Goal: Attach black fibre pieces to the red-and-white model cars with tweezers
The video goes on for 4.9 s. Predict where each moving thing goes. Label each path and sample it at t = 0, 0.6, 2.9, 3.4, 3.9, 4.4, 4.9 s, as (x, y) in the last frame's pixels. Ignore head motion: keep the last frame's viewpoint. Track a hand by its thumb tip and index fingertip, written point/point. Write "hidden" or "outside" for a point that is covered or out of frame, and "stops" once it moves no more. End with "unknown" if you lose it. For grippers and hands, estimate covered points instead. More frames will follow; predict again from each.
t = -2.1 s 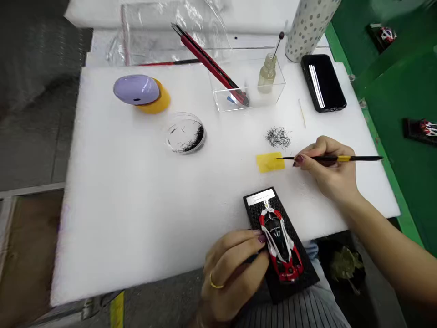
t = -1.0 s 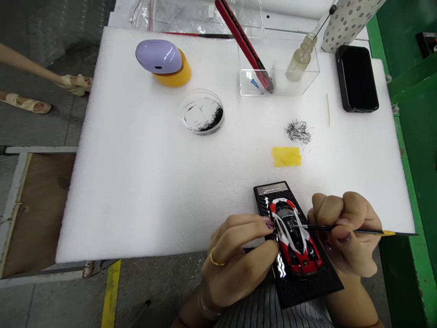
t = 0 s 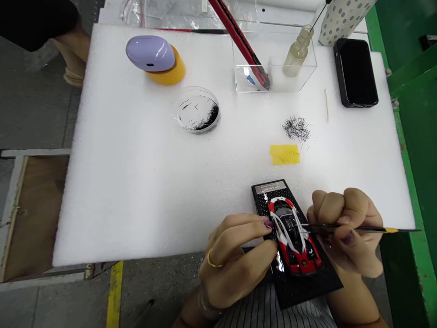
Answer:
black tweezers with yellow band: (360, 229) outside outside hidden (399, 191) (403, 191) hidden
red-and-white model car on black base: (295, 241) (337, 222) hidden hidden hidden hidden hidden
red-and-white model car on black base: outside outside hidden (280, 253) (272, 242) (272, 241) (279, 254)
thin glue needle with dark ball end: (320, 15) (320, 15) (320, 15) (317, 93) (315, 190) (317, 191) outside
left hand: (266, 237)/(275, 246) (325, 226)/(342, 242) (236, 326)/(245, 318) (253, 253)/(263, 257) (249, 251)/(263, 258) (245, 254)/(262, 256) (255, 255)/(262, 259)
right hand: (338, 224)/(347, 230) (375, 231)/(382, 234) (364, 155)/(364, 152) unknown

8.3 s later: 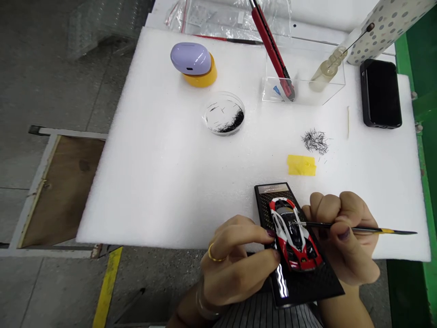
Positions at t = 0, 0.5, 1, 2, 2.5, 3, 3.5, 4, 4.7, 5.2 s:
black tweezers with yellow band: (358, 230) (359, 229) outside outside hidden outside outside (416, 211) hidden (431, 125)
red-and-white model car on black base: hidden hidden (307, 231) outside stops
red-and-white model car on black base: hidden hidden hidden outside outside outside (309, 269) (299, 260) (303, 264) (306, 263)
thin glue needle with dark ball end: (358, 39) (358, 39) (358, 39) (358, 39) (358, 39) (379, 29) (408, 14) (336, 210) outside (349, 36)
right hand: (333, 224)/(342, 237) (332, 223)/(342, 236) outside/(410, 234) outside outside (405, 217)/(386, 220) outside/(433, 48) (351, 179)/(354, 201) unknown

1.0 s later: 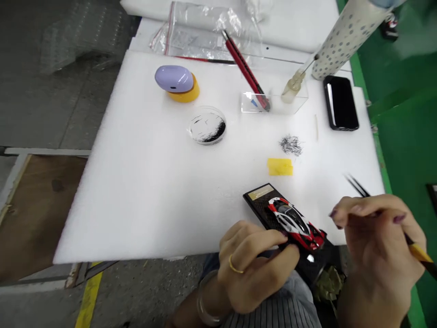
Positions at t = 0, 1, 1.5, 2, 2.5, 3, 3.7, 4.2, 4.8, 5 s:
black tweezers with yellow band: (397, 230) outside outside (387, 235) (373, 82) (358, 193) (420, 44) (365, 127) (328, 126) (342, 129)
red-and-white model car on black base: (294, 228) outside stops
red-and-white model car on black base: hidden outside outside (432, 224) (280, 247) (275, 246) stops
thin glue needle with dark ball end: (309, 65) (309, 65) (309, 65) (321, 58) (336, 49) (307, 201) (353, 31) (303, 61) stops
right hand: (378, 210)/(359, 213) outside outside (347, 198)/(341, 204) (354, 42)/(353, 73) (312, 173)/(318, 191) outside/(389, 34) (313, 124)/(314, 130) (299, 137)/(309, 138) (308, 141)/(319, 143)

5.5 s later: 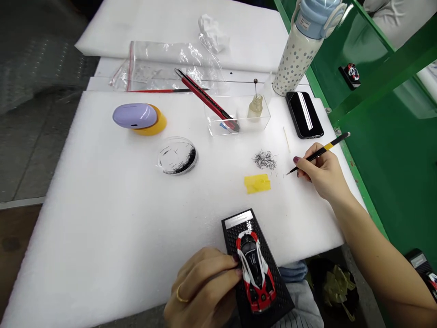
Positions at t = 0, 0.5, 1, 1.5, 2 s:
black tweezers with yellow band: (319, 153) (307, 151) (310, 145) (311, 146) (305, 176)
right hand: (291, 159)/(306, 161) (280, 158)/(296, 158) (281, 150)/(297, 152) (282, 151)/(298, 156) (270, 177)/(286, 181)

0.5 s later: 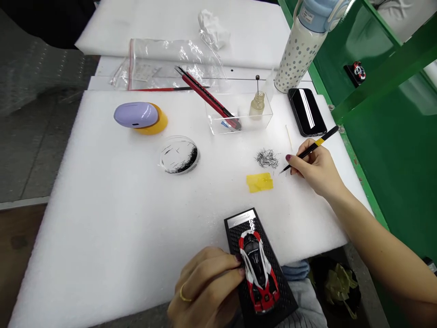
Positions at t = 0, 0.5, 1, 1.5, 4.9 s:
black tweezers with yellow band: (310, 149) (314, 143) (315, 144) (309, 174) (301, 235)
right hand: (283, 156)/(299, 156) (284, 148)/(300, 151) (284, 149)/(300, 154) (273, 176)/(288, 180) (283, 239)/(294, 243)

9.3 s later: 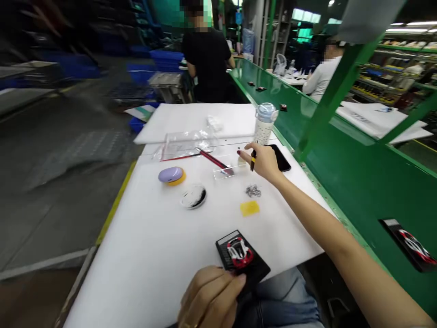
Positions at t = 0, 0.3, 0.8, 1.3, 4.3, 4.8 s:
black tweezers with yellow band: (253, 159) (277, 169) (268, 213) (280, 195) (277, 176) (275, 175)
red-and-white model car on black base: (241, 257) (256, 269) (268, 280) (266, 281) hidden hidden
thin glue needle with dark ball end: hidden hidden (249, 224) (260, 193) (243, 148) (243, 148)
left hand: (225, 285)/(239, 286) (225, 286)/(236, 291) (230, 296)/(244, 290) (228, 291)/(240, 294) unknown
right hand: (239, 150)/(246, 155) (251, 154)/(260, 166) (243, 207)/(255, 218) (254, 179)/(262, 188) (256, 186)/(268, 189) (256, 183)/(267, 186)

